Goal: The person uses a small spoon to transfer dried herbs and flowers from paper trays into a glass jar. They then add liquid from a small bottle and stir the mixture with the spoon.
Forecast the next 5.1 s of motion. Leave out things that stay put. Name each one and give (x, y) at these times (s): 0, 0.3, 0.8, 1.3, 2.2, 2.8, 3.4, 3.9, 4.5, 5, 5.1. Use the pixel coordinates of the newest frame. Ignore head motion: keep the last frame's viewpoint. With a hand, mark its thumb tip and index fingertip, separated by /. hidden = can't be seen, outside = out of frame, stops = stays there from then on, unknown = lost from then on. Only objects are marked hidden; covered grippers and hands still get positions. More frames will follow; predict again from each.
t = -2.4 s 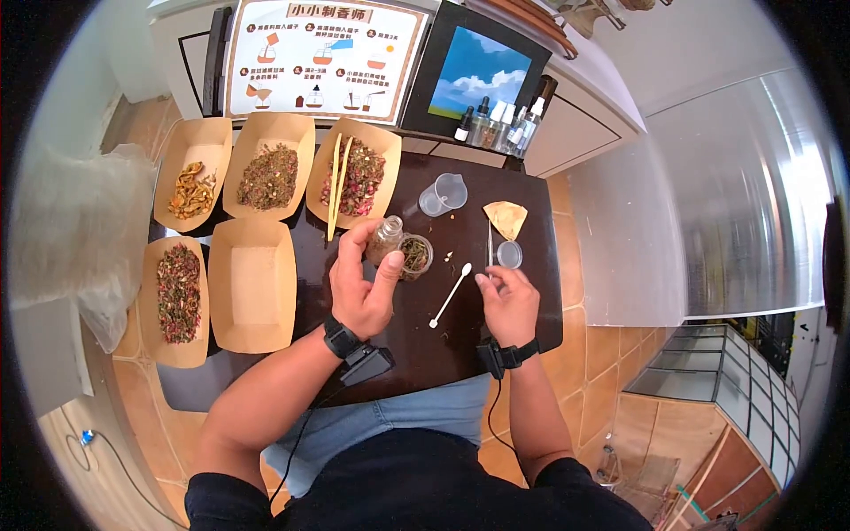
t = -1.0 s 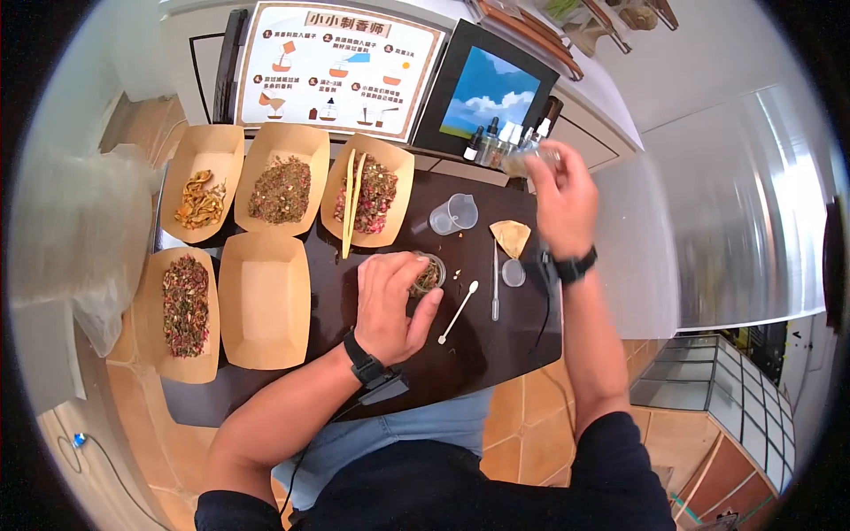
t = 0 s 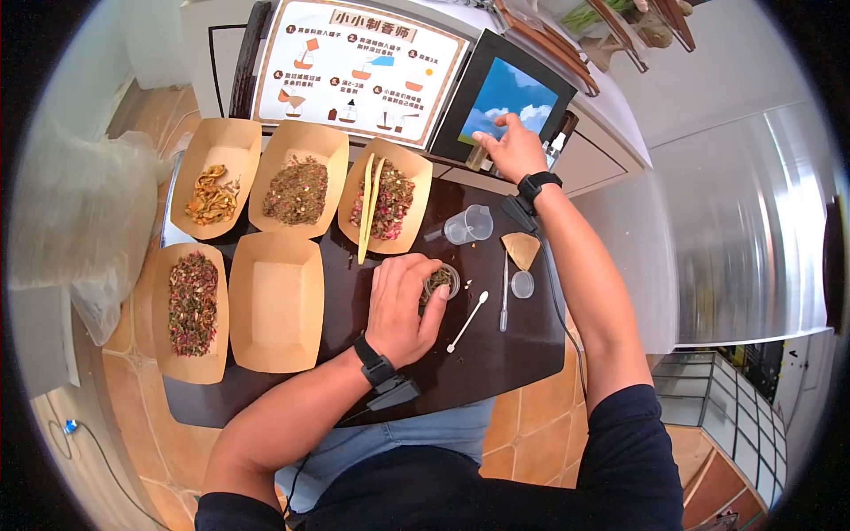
small white plastic spoon: (469, 320) (469, 320) (469, 320) (470, 321) (468, 311) (510, 297) (479, 269) (465, 278) (470, 290) (460, 288) (471, 284)
left hand: (442, 290)/(437, 262) (447, 294)/(437, 261) (443, 308)/(437, 251) stops
right hand: (477, 138)/(499, 127) (511, 147)/(525, 142) (494, 304)/(489, 288) (464, 330)/(471, 335) (472, 328)/(478, 313) (501, 297)/(497, 295) (478, 270)/(479, 266) (471, 276)/(466, 276) (477, 284)/(468, 288) (453, 283)/(449, 285) (465, 279)/(458, 279)

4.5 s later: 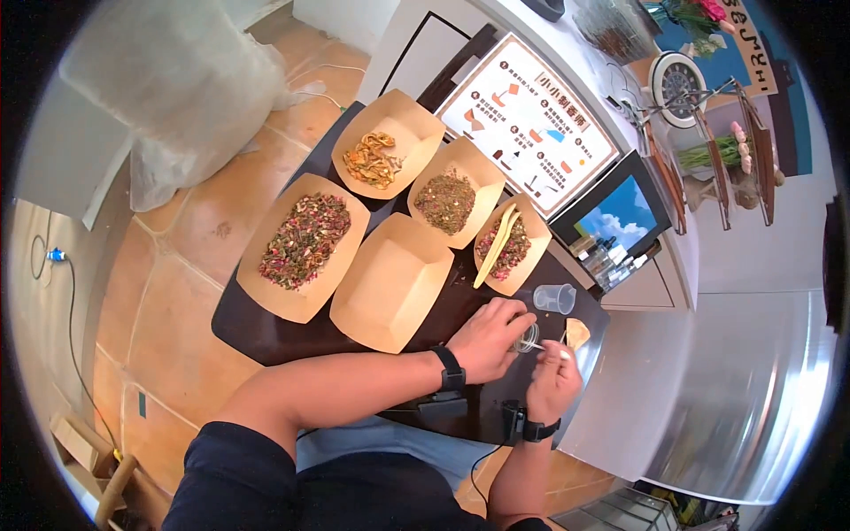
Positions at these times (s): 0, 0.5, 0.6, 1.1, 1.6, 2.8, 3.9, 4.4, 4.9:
right hand: (553, 345)/(542, 346) (535, 337)/(528, 337) (545, 338)/(537, 335) (547, 341)/(541, 337) (538, 334)/(534, 335) (543, 338)/(539, 337) (541, 338)/(539, 335) stops

